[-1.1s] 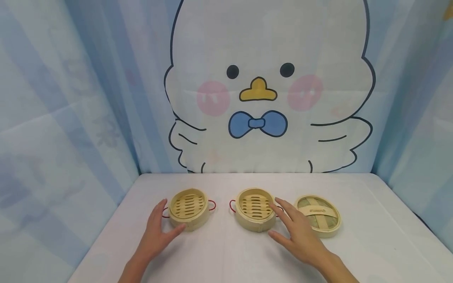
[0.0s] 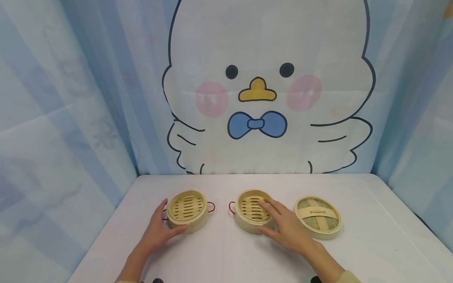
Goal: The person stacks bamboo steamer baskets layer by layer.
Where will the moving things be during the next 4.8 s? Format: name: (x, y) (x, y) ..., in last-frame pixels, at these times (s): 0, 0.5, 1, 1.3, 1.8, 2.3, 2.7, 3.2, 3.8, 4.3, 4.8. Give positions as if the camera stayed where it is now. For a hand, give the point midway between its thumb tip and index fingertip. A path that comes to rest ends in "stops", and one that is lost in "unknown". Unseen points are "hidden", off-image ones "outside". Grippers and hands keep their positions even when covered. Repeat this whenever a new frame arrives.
bamboo steamer basket with red handles: (255, 210) (255, 210) (255, 210) (255, 210) (256, 210) (252, 209) (248, 205) (238, 194) (214, 188) (203, 189) (189, 197)
right hand: (259, 214) (258, 216) (260, 223) (261, 224) (262, 221) (259, 220) (255, 217) (245, 205) (219, 199) (207, 199) (194, 207)

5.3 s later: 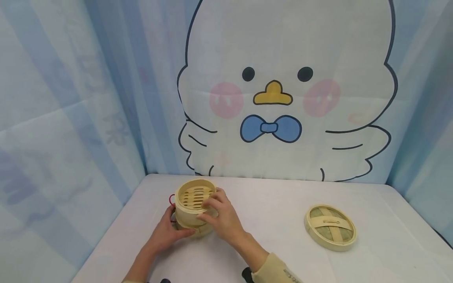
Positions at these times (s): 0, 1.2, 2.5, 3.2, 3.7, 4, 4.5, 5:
left hand: (188, 214) (188, 214) (180, 205) (185, 203) stops
right hand: (201, 211) (197, 213) (214, 207) (234, 204) (260, 201) (278, 203) (293, 205) (306, 208)

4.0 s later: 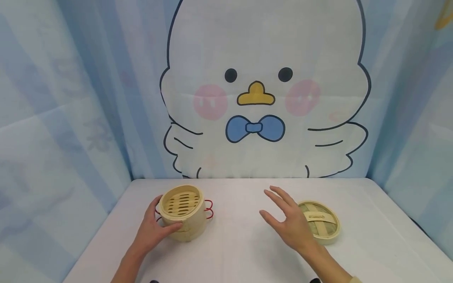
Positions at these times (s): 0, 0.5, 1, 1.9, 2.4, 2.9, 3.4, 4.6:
right hand: (264, 200) (278, 202) (291, 204) (303, 210) (311, 211) (312, 216) stops

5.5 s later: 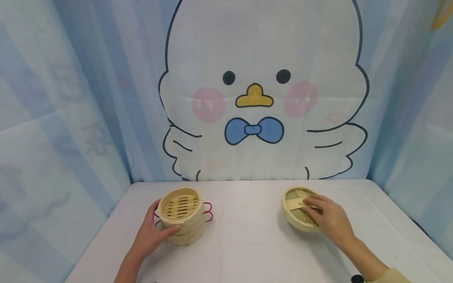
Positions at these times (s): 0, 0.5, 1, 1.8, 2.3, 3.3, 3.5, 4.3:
woven bamboo steamer lid: (305, 208) (295, 203) (283, 199) (255, 190) (236, 188) (212, 186) (207, 185) (189, 188)
right hand: (303, 204) (294, 200) (283, 196) (256, 187) (238, 185) (214, 183) (209, 182) (190, 185)

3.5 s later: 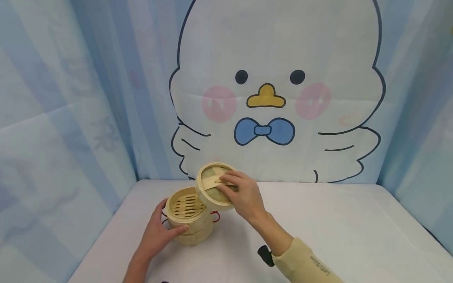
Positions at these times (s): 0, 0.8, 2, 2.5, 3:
woven bamboo steamer lid: (218, 186) (200, 188) (185, 197) stops
right hand: (220, 182) (201, 184) (184, 192) stops

